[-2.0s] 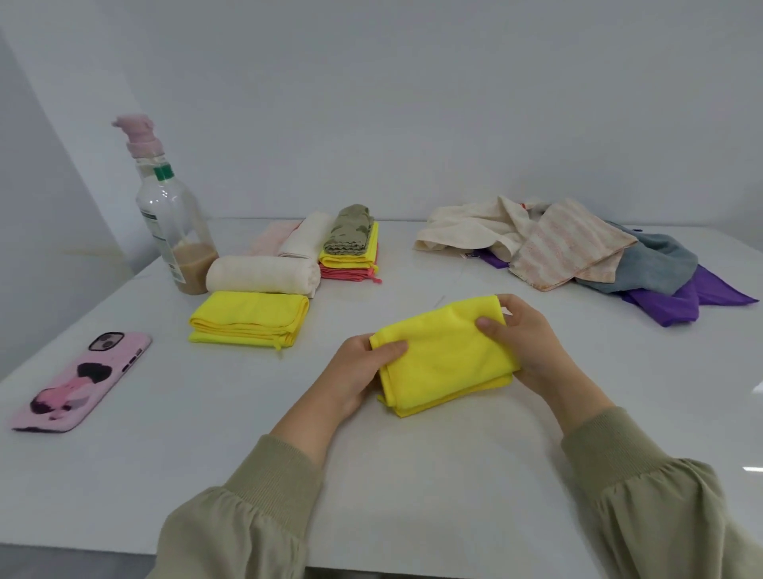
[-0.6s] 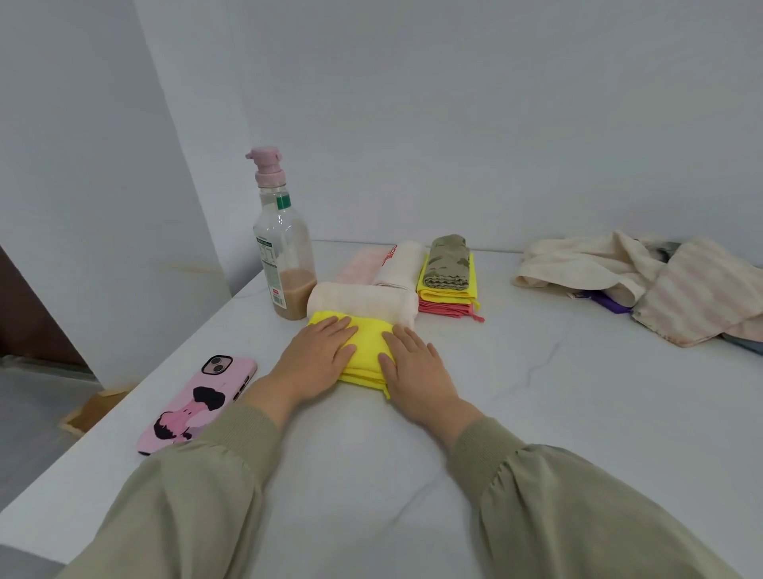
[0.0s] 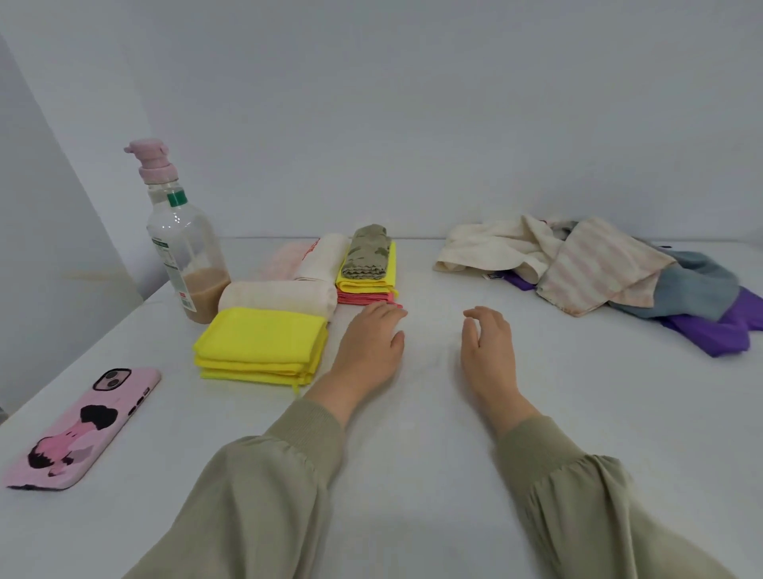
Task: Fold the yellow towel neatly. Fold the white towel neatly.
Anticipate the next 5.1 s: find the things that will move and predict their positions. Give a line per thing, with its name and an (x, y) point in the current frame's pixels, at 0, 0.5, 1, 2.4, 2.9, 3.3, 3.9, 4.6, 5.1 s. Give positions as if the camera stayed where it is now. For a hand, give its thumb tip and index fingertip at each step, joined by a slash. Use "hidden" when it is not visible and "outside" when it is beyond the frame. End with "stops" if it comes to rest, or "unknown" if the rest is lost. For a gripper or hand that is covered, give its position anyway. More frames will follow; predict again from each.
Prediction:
white towel with red lettering: (498, 246) (498, 246) (500, 247) (506, 293) (496, 318) (487, 398) (505, 439) (483, 438) (483, 436)
left hand: (397, 328)/(402, 305) (461, 331)/(451, 309) (460, 333)/(450, 309) (475, 317)/(452, 284) (465, 315)/(464, 316) (417, 296)/(428, 292) (436, 309)/(427, 285) (402, 320)/(397, 314) (404, 320)/(399, 286)
right hand: (471, 322)/(463, 313) (514, 304)/(514, 291) (516, 293)/(532, 266) (503, 306)/(514, 291) (529, 300)/(541, 278) (506, 340)/(504, 357) (490, 353)/(500, 375) (520, 317)/(542, 322) (522, 329)/(540, 314)

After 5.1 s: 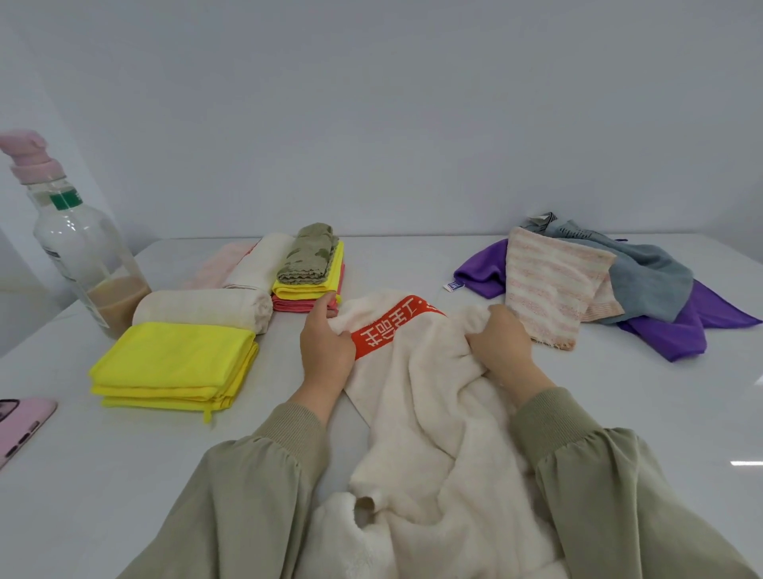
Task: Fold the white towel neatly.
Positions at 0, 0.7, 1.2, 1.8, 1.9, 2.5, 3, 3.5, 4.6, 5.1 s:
white towel with red lettering: (429, 448) (449, 395) (573, 211) (550, 155) (526, 158) (638, 123) (560, 326) (469, 310) (480, 309) (473, 334)
left hand: (339, 329)/(333, 292) (397, 169)/(376, 119) unknown
right hand: (467, 333)/(487, 316) (509, 168)/(498, 153) unknown

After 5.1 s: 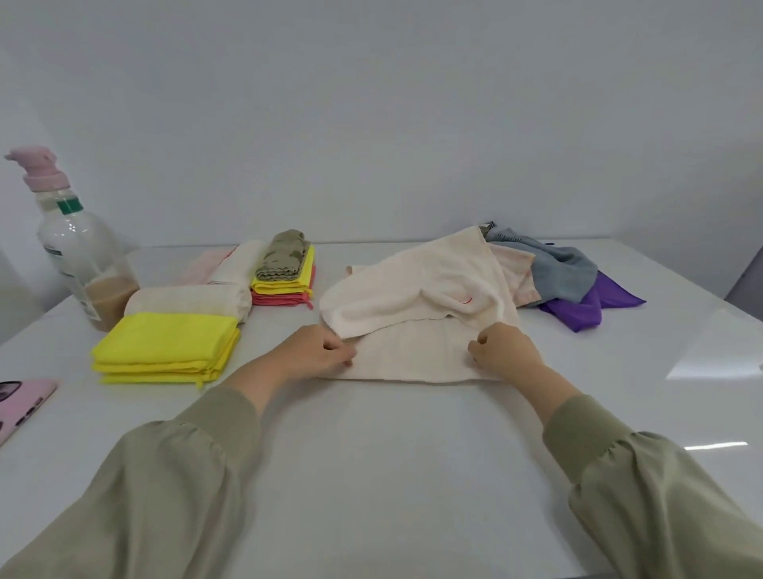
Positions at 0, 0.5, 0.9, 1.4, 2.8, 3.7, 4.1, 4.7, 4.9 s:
white towel with red lettering: (420, 313) (421, 327) (434, 324) (431, 327) (448, 337) (443, 336) (441, 336) (431, 333) (424, 333)
left hand: (354, 350)/(346, 368) (340, 335)/(321, 335) (322, 342)/(339, 323) (325, 355)/(342, 334) (361, 358)/(388, 358) (343, 378)/(353, 360) (345, 399)/(353, 394) (343, 396)/(329, 396) (330, 382)/(316, 392)
right hand: (478, 344)/(488, 358) (500, 333)/(521, 335) (535, 319)/(531, 317) (545, 344)/(558, 354) (476, 367)/(467, 355) (404, 378)/(407, 378) (423, 398)/(410, 398) (439, 387)/(425, 378) (468, 393)/(452, 390)

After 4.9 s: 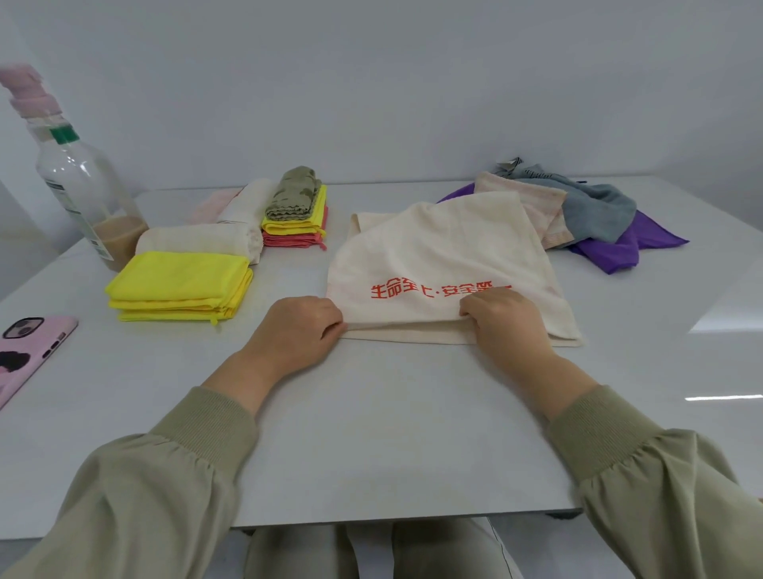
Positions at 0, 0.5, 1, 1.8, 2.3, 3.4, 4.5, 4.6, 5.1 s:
white towel with red lettering: (444, 270) (444, 267) (441, 265) (431, 161) (449, 166) (498, 208) (380, 187) (398, 185) (432, 191)
left hand: (345, 319)/(331, 330) (416, 313)/(414, 290) (417, 337)/(410, 295) (318, 67)/(327, 84) outside (469, 16)/(469, 31) outside/(222, 9) outside/(223, 7) outside
right hand: (488, 331)/(472, 329) (478, 331)/(462, 330) (471, 342)/(471, 326) (588, 22)/(565, 37) outside outside (557, 76)/(583, 101) (582, 27)/(579, 72) outside

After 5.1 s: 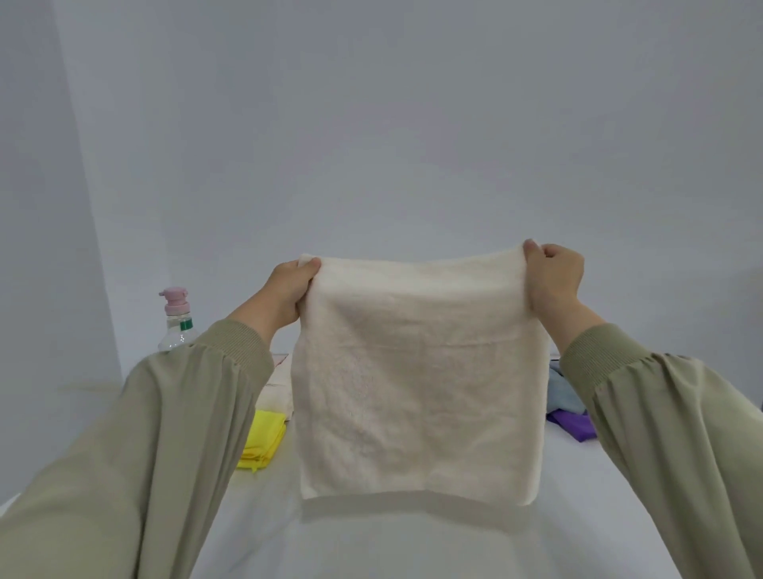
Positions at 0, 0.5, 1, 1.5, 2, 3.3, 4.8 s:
white towel with red lettering: (422, 376) (432, 436) (419, 415) (418, 456) (420, 459) (422, 457) (427, 452)
left hand: (318, 260)/(327, 268) (331, 321)/(319, 328) (341, 349)/(347, 352) (332, 448)/(340, 423) (335, 475)/(357, 459) (331, 487)/(357, 480) (346, 476)/(356, 448)
right hand: (527, 245)/(545, 264) (515, 298)/(517, 314) (494, 339)/(486, 344) (518, 453)/(507, 444) (523, 460)/(509, 462) (534, 467)/(523, 470) (436, 483)/(432, 487)

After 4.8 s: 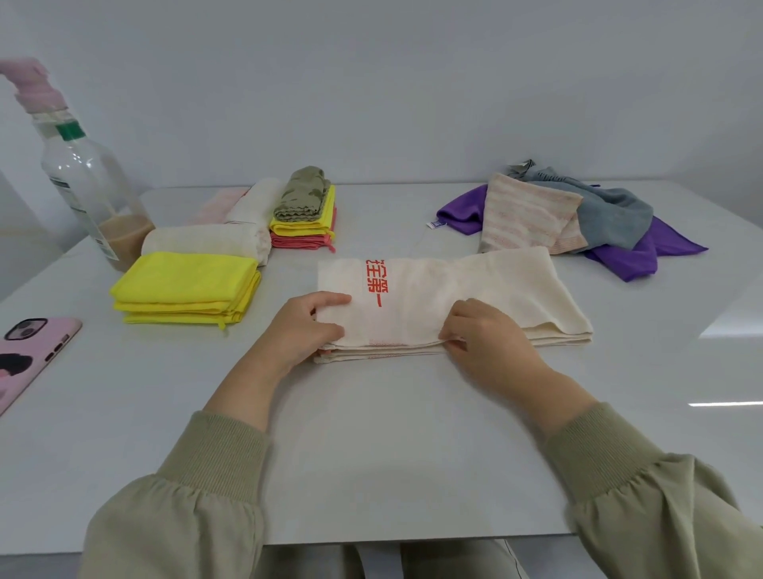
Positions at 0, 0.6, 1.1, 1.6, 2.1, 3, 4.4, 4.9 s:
white towel with red lettering: (444, 301) (426, 297) (402, 302) (404, 301) (401, 300) (392, 310) (405, 304) (433, 401)
left hand: (341, 329)/(352, 297) (380, 329)/(378, 332) (463, 319)/(455, 289) (471, 351)/(468, 323) (459, 314)/(456, 325) (489, 328)/(471, 291) (472, 317)/(458, 298) (464, 311)/(450, 321)
right hand: (454, 334)/(449, 340) (502, 343)/(484, 336) (538, 338)/(515, 329) (517, 342)/(507, 329) (530, 310)/(517, 310) (555, 301)/(542, 278) (527, 279)/(525, 267) (507, 295)/(516, 267)

